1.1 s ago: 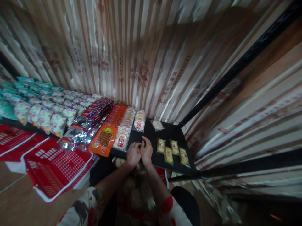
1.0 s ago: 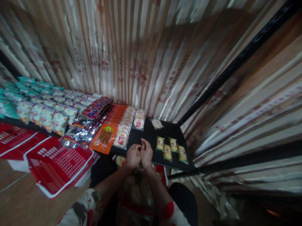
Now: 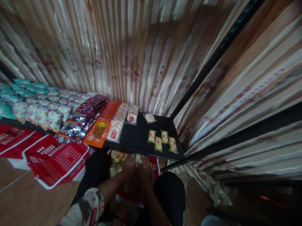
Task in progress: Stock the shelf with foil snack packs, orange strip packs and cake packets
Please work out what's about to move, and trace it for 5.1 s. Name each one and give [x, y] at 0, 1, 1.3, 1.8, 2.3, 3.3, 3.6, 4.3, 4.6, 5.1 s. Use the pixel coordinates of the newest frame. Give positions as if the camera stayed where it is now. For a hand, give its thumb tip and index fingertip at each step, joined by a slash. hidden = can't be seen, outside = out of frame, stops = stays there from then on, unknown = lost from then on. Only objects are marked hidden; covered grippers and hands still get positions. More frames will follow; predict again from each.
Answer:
round white cake packet with red label: [138, 160] [131, 164] [130, 165] [127, 168] [123, 167] [128, 151] [130, 146] [131, 135] [131, 131] [131, 126]
left hand: [137, 164]/[137, 156] [129, 168]/[131, 159] [129, 167]/[132, 162] [126, 167]/[129, 167] [127, 159]/[125, 161] [127, 151]/[127, 151] [127, 145]/[127, 146] [126, 139]/[129, 135] [128, 138]/[127, 132] [130, 137]/[129, 129]
right hand: [142, 164]/[140, 158] [136, 165]/[132, 159] [136, 163]/[132, 157] [134, 165]/[130, 161] [129, 166]/[129, 160] [135, 153]/[134, 152] [136, 148]/[135, 148] [136, 137]/[136, 137] [136, 134]/[136, 134] [136, 129]/[136, 128]

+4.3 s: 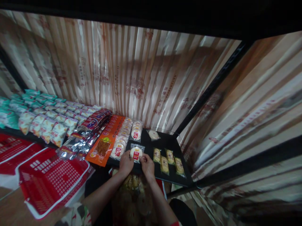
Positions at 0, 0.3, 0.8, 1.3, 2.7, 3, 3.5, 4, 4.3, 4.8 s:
round white cake packet with red label: [136, 154] [136, 150] [136, 144] [136, 140] stops
left hand: [131, 158]/[133, 153] [132, 157]/[131, 149] [134, 156]/[133, 146] [135, 152]/[133, 142] [134, 150]/[134, 142] [134, 154]/[136, 147] [138, 172]/[142, 170] [145, 202]/[147, 195] outside/[150, 208] [144, 216]/[144, 202]
right hand: [141, 157]/[140, 156] [141, 152]/[140, 152] [141, 146]/[140, 146] [140, 142]/[140, 141] [140, 141]/[142, 139] [141, 146]/[141, 143] [145, 165]/[142, 160] [151, 194]/[148, 186] [149, 204]/[148, 196] [146, 202]/[144, 196]

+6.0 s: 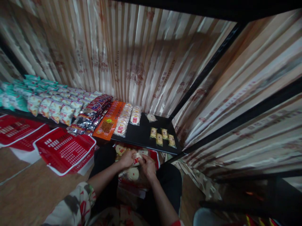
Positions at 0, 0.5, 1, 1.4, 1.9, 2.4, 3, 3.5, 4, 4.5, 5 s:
round white cake packet with red label: [137, 158] [136, 156] [139, 150] [138, 148] [137, 144] [138, 134] [136, 128] [136, 124] stops
left hand: [134, 156]/[138, 155] [138, 151]/[137, 151] [137, 150]/[135, 149] [136, 148]/[136, 147] [134, 144]/[135, 145] [132, 135]/[133, 132] [133, 135]/[134, 129] [133, 133]/[134, 126] [133, 130]/[133, 125] [134, 131]/[133, 125] [135, 138]/[139, 134]
right hand: [140, 159]/[140, 156] [140, 157]/[140, 157] [141, 154]/[142, 155] [139, 152]/[140, 154] [142, 146]/[142, 144] [142, 136]/[142, 136] [140, 130]/[140, 130] [139, 127]/[139, 127] [139, 125]/[139, 124] [139, 124]/[139, 124] [142, 133]/[140, 130]

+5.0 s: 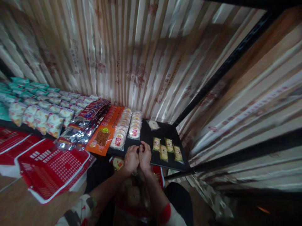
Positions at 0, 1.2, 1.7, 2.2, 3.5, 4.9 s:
round white cake packet with red label: hidden [144, 169] [139, 172] [136, 178] [137, 163] [134, 141]
left hand: [135, 153]/[139, 148] [143, 176]/[146, 167] [139, 175]/[140, 170] unknown
right hand: [142, 146]/[141, 142] [147, 171]/[145, 168] [141, 174]/[139, 173] [140, 176]/[138, 173] [141, 164]/[141, 162] [139, 142]/[139, 141]

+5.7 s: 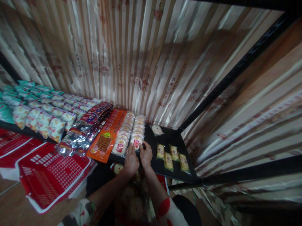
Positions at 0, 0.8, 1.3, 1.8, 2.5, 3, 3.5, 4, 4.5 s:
round white cake packet with red label: hidden hidden hidden [149, 185] [145, 184] [140, 180] [139, 184] [135, 189] [133, 193]
left hand: [134, 158]/[134, 146] [134, 158]/[134, 145] [135, 167]/[139, 156] [144, 193]/[147, 184] [146, 191]/[146, 183] [136, 184]/[137, 177] [132, 183]/[136, 178] [134, 182]/[138, 180] [134, 180]/[136, 181]
right hand: [141, 144]/[142, 142] [141, 144]/[142, 142] [147, 155]/[147, 150] [156, 188]/[156, 180] [151, 183]/[147, 178] [144, 183]/[141, 176] [146, 184]/[145, 174] [143, 190]/[138, 173] [140, 191]/[137, 183]

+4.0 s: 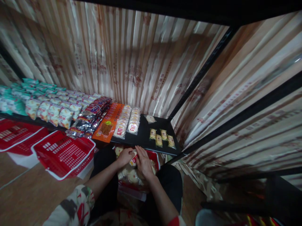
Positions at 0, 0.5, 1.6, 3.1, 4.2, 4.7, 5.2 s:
round white cake packet with red label: [134, 159] [132, 160] [134, 144] [133, 132] stops
left hand: [133, 154]/[136, 153] [133, 151]/[134, 153] [129, 144]/[130, 144] [130, 141]/[133, 136] [131, 146]/[133, 138] [132, 158]/[136, 148] [141, 180]/[144, 171]
right hand: [139, 159]/[135, 147] [137, 158]/[135, 154] [140, 147]/[139, 147] [137, 132]/[136, 133] [137, 134]/[138, 131] [146, 152]/[144, 149] [149, 170]/[146, 164]

